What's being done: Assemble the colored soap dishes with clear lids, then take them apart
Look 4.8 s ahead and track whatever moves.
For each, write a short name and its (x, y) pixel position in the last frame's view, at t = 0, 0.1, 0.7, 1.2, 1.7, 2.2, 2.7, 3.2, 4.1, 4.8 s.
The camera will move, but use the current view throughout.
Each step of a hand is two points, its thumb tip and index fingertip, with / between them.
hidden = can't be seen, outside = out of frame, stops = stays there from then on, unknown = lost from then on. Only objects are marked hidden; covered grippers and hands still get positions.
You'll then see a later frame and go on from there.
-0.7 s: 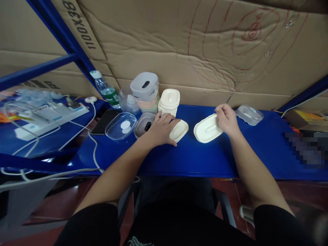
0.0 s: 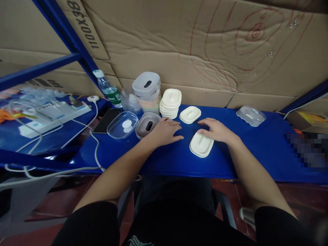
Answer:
cream oval soap dish insert: (201, 143) (201, 143) (191, 142) (189, 144) (189, 144) hidden hidden hidden hidden hidden
gray slotted soap dish: (148, 125) (148, 125) (150, 126) (181, 122) (195, 131) (188, 140) (187, 135) stops
clear plastic lid: (122, 125) (122, 125) (122, 125) (122, 125) (122, 125) (122, 125) (122, 125) (124, 126) (116, 104) (195, 119)
left hand: (182, 137)/(180, 130) (177, 129)/(173, 124) (144, 118)/(141, 120) (169, 114)/(165, 109) (183, 144)/(185, 117) (179, 149)/(184, 133) (179, 144)/(183, 128) (139, 116)/(130, 119) (122, 98)/(121, 103) (188, 134)/(186, 134)
right hand: (198, 131)/(196, 124) (198, 134)/(195, 126) (196, 133)/(199, 135) (190, 148)/(187, 113) (199, 148)/(192, 117) (195, 155)/(184, 127) (191, 148)/(186, 124) (189, 148)/(186, 124) (190, 148)/(186, 124) (191, 133)/(203, 103)

